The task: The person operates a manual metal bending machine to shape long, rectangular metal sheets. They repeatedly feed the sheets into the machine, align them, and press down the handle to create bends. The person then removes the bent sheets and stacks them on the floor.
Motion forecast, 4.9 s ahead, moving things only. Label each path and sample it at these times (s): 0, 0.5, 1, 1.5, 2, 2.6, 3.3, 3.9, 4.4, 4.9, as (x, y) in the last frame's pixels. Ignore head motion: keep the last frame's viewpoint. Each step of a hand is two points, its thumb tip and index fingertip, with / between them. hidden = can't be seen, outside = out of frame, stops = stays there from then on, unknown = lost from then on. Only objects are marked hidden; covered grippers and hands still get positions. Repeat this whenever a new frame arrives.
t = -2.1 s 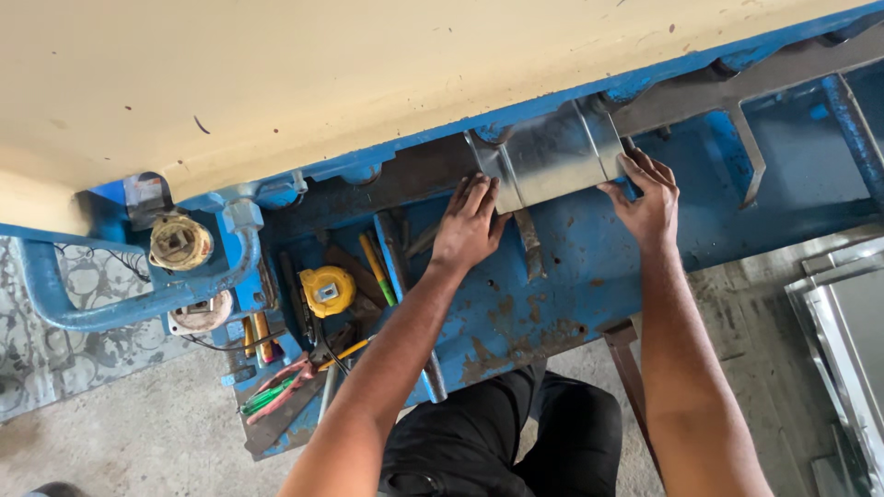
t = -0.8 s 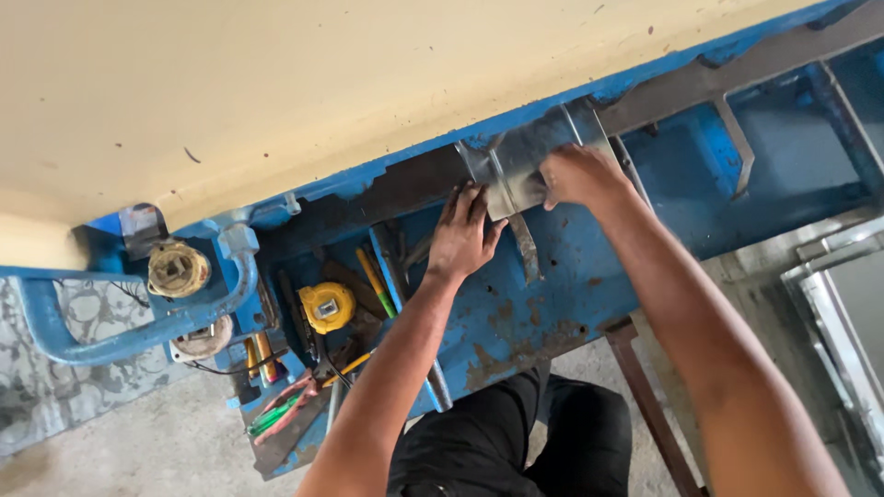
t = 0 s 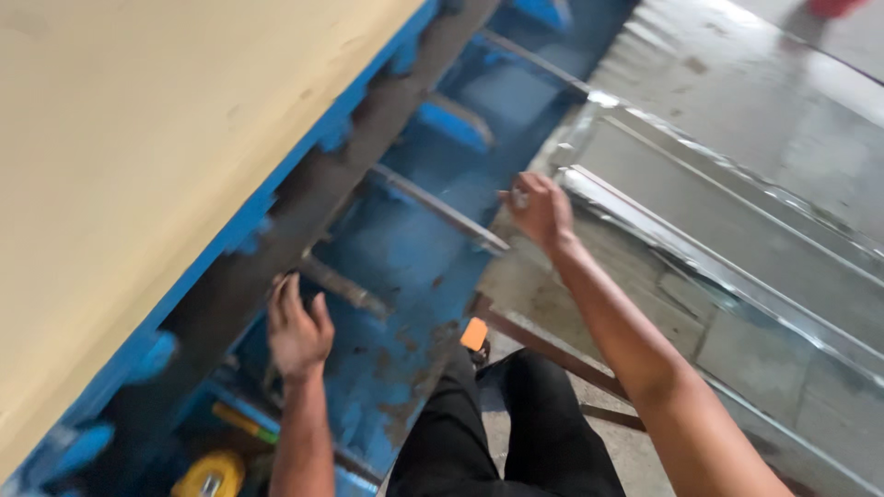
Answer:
long ribbed metal sheet: (732, 242) (748, 259) (732, 334) (773, 382) (729, 367) (725, 369) (738, 370) (707, 357) (596, 444) (530, 412)
left hand: (318, 293)/(293, 275) (349, 311)/(340, 295) (453, 423)/(449, 406) outside/(545, 474) (529, 468)/(526, 453) (533, 479)/(529, 464) (530, 475)/(526, 463) (519, 453)/(516, 443) (423, 399)/(471, 370) (434, 358)/(441, 364)
right hand: (503, 196)/(519, 188) (583, 212)/(587, 213) (534, 329)/(534, 313) (614, 398)/(619, 384) (638, 384)/(648, 374) (634, 382)/(640, 371) (639, 382)/(646, 370) (639, 373)/(633, 370) (463, 383)/(466, 383) (441, 328)/(444, 298)

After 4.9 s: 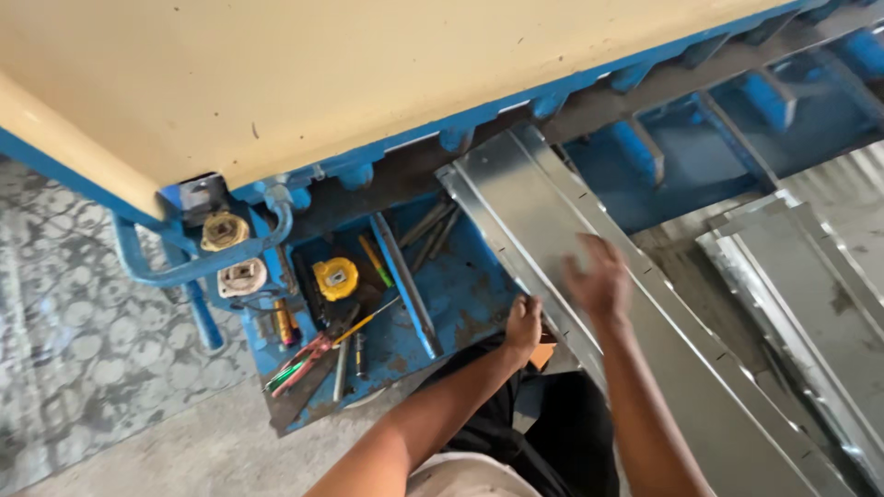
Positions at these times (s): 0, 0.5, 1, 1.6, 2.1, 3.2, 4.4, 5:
long ribbed metal sheet: (628, 324) (602, 294) (585, 290) (579, 275) (572, 265) (569, 265) (575, 268) (578, 266)
left hand: (539, 295)/(539, 306) (514, 257)/(510, 268) (484, 217)/(479, 222) (469, 182)/(472, 196) (469, 179)/(474, 193) (473, 174)/(476, 187) stops
right hand: (571, 258)/(586, 238) (632, 287)/(645, 264) (615, 277)/(641, 252) (577, 212)/(597, 177) (568, 203)/(582, 173) (575, 213)/(584, 185) (700, 354)/(708, 350) (700, 352)/(708, 350)

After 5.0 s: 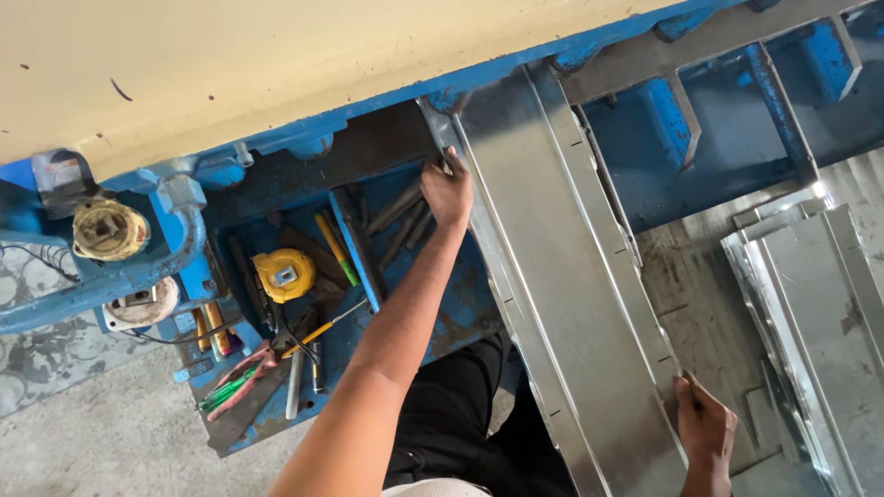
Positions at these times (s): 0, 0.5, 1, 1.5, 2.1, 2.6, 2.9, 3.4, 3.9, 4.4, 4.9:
long ribbed metal sheet: (566, 276) (562, 278) (568, 278) (559, 268) (559, 264) (558, 267) (555, 262) (557, 261) (557, 266) stops
right hand: (682, 381)/(691, 375) (683, 378)/(692, 376) (708, 260)/(732, 237) (572, 162)/(581, 131) stops

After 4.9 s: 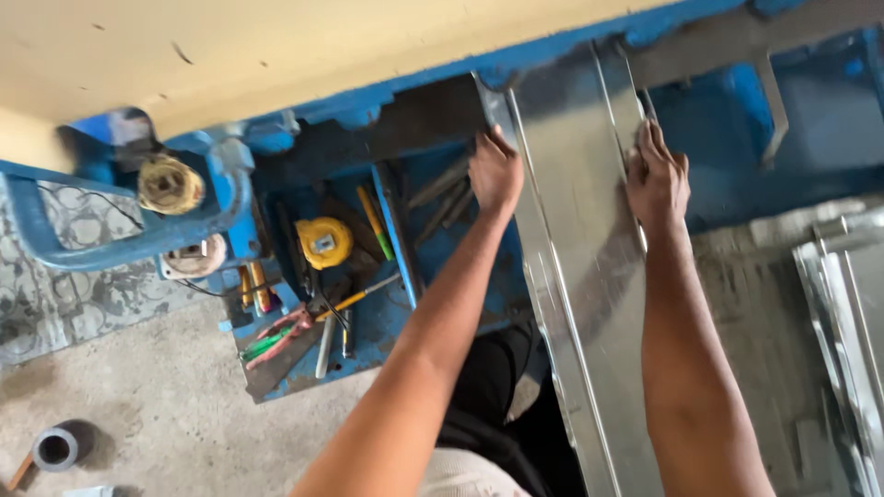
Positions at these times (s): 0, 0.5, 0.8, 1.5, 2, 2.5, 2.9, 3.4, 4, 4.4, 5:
long ribbed metal sheet: (601, 269) (624, 337) (618, 374) (619, 404) (613, 317) (600, 297) (599, 291) stops
left hand: (498, 125)/(496, 136) (497, 121)/(485, 133) (510, 128)/(493, 137) (495, 129)/(481, 140) (489, 117)/(485, 141) (490, 129)/(478, 130) (491, 126)/(494, 134) (486, 129)/(489, 139) (485, 128)/(487, 135) stops
right hand: (631, 155)/(643, 122) (784, 457)/(786, 461) outside outside (780, 484)/(798, 489) (658, 289)/(697, 261) (657, 281)/(688, 252) (657, 281)/(686, 254) (655, 279)/(684, 250) stops

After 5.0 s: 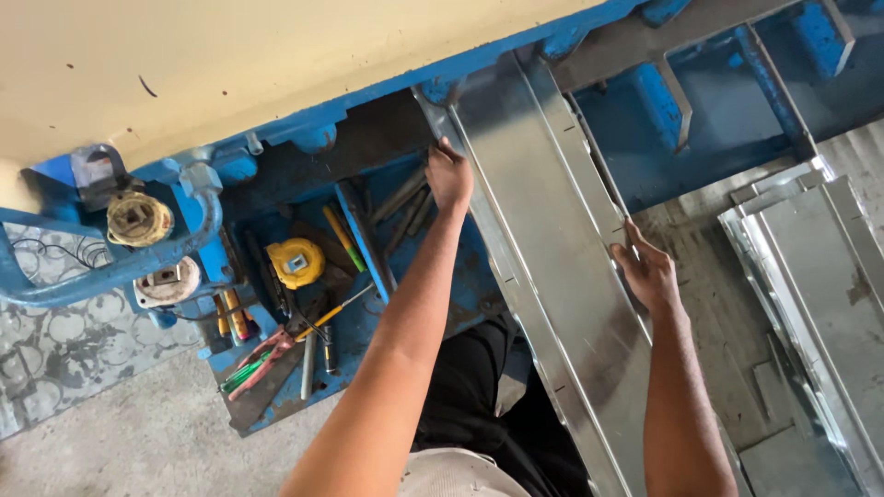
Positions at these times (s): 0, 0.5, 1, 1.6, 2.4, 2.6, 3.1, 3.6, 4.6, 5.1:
long ribbed metal sheet: (564, 273) (563, 271) (563, 273) (565, 269) (563, 274) (564, 281) (575, 318) (601, 352) (570, 333) (572, 346)
small flat metal offcut: (794, 467) (794, 467) (794, 467) (794, 467) (794, 467) (794, 467) (794, 467) (794, 467) (864, 495) outside
left hand: (444, 139)/(449, 146) (444, 140)/(449, 150) (444, 140)/(448, 150) (446, 139)/(449, 146) (447, 140)/(449, 149) (447, 141)/(448, 150) (448, 130)/(447, 146) (488, 165)/(481, 181) (449, 151)/(443, 176) (449, 144)/(437, 162)
right hand: (614, 248)/(631, 222) (614, 248)/(629, 224) (614, 246)/(628, 222) (616, 247)/(631, 224) (613, 248)/(629, 226) (619, 255)/(647, 227) outside outside outside outside

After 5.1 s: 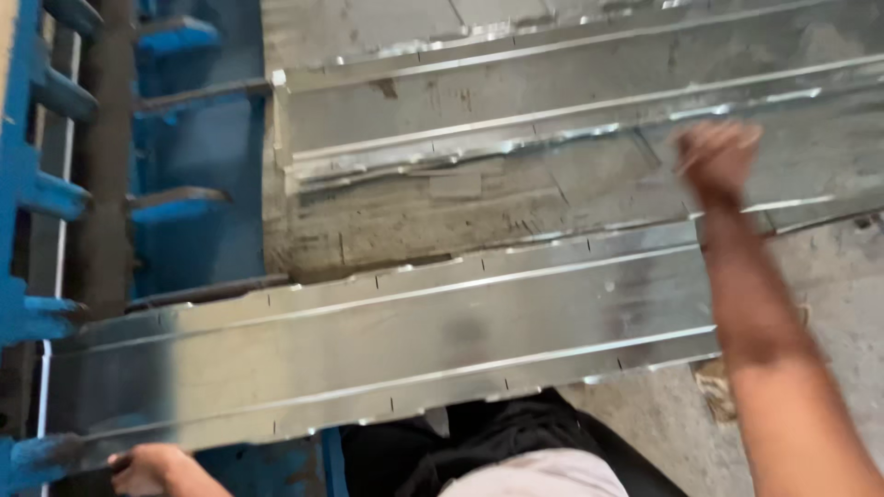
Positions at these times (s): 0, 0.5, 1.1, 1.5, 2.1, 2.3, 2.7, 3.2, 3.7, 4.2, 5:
long ribbed metal sheet: (394, 342) (389, 349) (405, 351) (313, 359) (250, 386) (244, 384) (259, 381) (258, 382) (241, 388) (252, 389) (275, 384)
left hand: (88, 460)/(111, 472) (81, 474)/(103, 481) (85, 462)/(111, 465) (44, 496)/(82, 489) outside/(75, 484) outside/(66, 484) (55, 496)/(84, 476) outside/(81, 487) outside/(76, 485) outside/(86, 481) (80, 493)/(102, 487)
right hand: (670, 134)/(691, 142) (671, 246)/(710, 232) (532, 224)/(545, 209) (397, 262)/(391, 240) (163, 339)/(142, 319) (161, 339)/(138, 320) (157, 342)/(132, 325) (156, 349)/(128, 333) (154, 346)/(129, 332) (155, 343)/(130, 328) (171, 341)/(141, 327)

